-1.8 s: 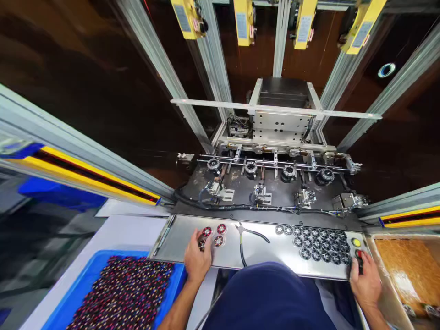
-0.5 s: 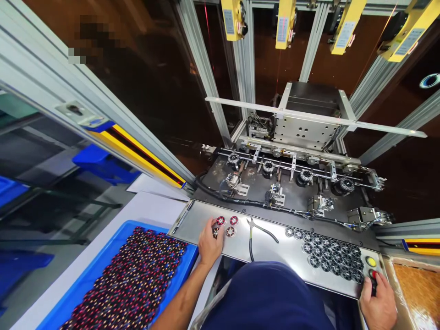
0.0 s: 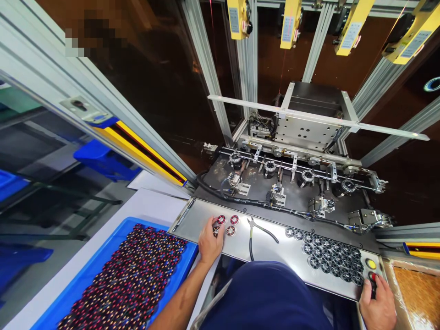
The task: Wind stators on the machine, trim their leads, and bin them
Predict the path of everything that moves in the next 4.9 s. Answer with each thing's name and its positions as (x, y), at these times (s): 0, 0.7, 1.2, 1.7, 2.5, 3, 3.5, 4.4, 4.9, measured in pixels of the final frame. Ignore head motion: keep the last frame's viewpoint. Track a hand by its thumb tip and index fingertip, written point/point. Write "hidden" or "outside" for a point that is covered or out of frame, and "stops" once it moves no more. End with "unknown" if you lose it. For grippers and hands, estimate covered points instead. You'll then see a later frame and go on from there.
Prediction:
left hand: (222, 225)/(214, 215) (222, 225)/(215, 215) (222, 226)/(213, 216) (203, 231)/(197, 221) (214, 176)/(215, 169) (236, 169)/(237, 159) (234, 171)/(237, 160) (264, 179)/(266, 168) (268, 182)/(273, 169)
right hand: (366, 283)/(375, 272) (368, 292)/(374, 278) (373, 291)/(373, 282) (263, 174)/(262, 168) (239, 160)/(242, 158) (237, 152)/(240, 152) (252, 164)/(256, 164) (274, 168)/(275, 166) (270, 163)/(273, 163)

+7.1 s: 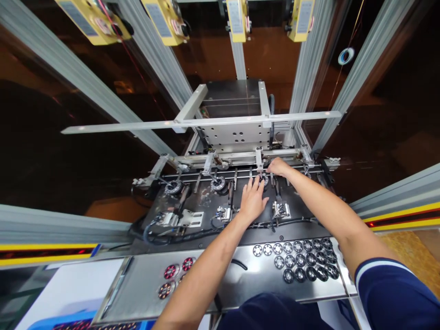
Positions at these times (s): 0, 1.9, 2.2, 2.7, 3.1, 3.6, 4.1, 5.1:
left hand: (266, 198)/(264, 181) (294, 197)/(306, 181) (294, 196)/(306, 181) (294, 196)/(304, 181) (293, 195)/(303, 181) (292, 196)/(303, 181) (304, 204)/(308, 194) (140, 316)/(138, 301)

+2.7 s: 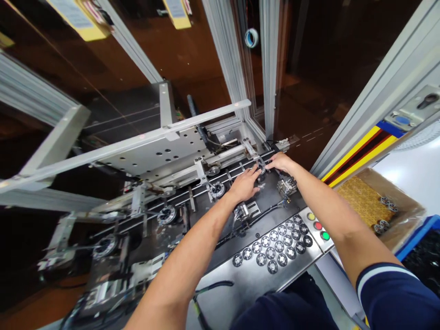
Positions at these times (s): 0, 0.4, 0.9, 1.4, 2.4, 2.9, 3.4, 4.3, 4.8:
left hand: (256, 190)/(261, 171) (256, 189)/(260, 172) (255, 190)/(260, 172) (267, 193)/(269, 182) outside outside outside outside outside
right hand: (262, 164)/(265, 163) (262, 161)/(265, 161) (264, 154)/(267, 152) (323, 223)/(319, 216) (322, 255)/(321, 239) unknown

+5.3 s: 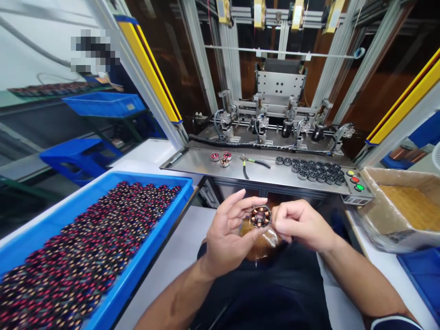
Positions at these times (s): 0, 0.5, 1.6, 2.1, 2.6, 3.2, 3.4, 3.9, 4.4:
copper-wound stator: (261, 217) (267, 215) (269, 215) (272, 226) (272, 229) (272, 229) (273, 230) (269, 224) (271, 226)
left hand: (265, 230)/(245, 194) (270, 225)/(253, 190) (274, 227)/(273, 205) (275, 237)/(275, 214) (278, 237)/(277, 215) (276, 239)/(276, 219) (275, 239)/(277, 218) (277, 235)/(272, 212) (278, 239)/(275, 213)
right hand: (278, 227)/(287, 236) (261, 250)/(262, 252) (271, 231)/(279, 245) (279, 232)/(287, 237) (282, 228)/(286, 232) (279, 232)/(284, 225) (285, 226)/(287, 231) (284, 237)/(287, 221) (283, 234)/(286, 237)

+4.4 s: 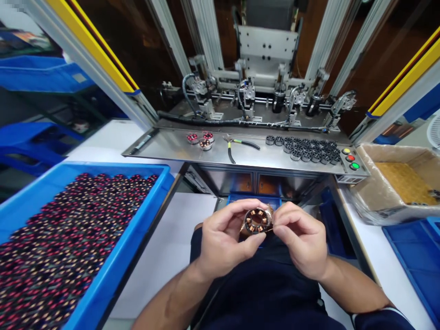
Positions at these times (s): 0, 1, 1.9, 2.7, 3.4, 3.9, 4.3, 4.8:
copper-wound stator: (258, 222) (264, 223) (277, 223) (274, 212) (275, 220) stops
left hand: (268, 235)/(261, 207) (274, 234)/(268, 208) (291, 241)/(278, 208) (263, 223)/(272, 205) (271, 241)/(275, 214) (283, 244)/(270, 215) (280, 236)/(274, 212) (271, 248)/(268, 223)
right hand: (273, 230)/(276, 233) (281, 238)/(282, 227) (297, 233)/(290, 233) (291, 212)/(287, 220) (291, 218)/(287, 227) (286, 213)/(286, 229) (282, 209)/(281, 226) (288, 217)/(284, 228)

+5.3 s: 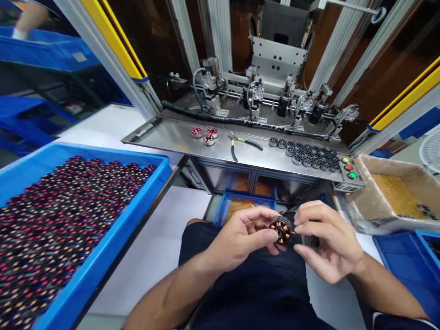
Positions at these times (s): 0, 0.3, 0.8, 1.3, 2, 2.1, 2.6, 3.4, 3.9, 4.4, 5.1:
copper-wound stator: (280, 232) (282, 231) (262, 247) (257, 221) (262, 228) (261, 240) (265, 225) (264, 209) (273, 220) (270, 219) (263, 242)
left hand: (280, 235)/(283, 223) (279, 236)/(281, 223) (239, 235)/(267, 225) (242, 261)/(243, 218) (233, 216)/(259, 200) (248, 205)/(281, 239) (271, 248)/(264, 209) (266, 234)/(256, 208) (273, 243)/(270, 202) (273, 236)/(276, 206) (259, 254)/(281, 234)

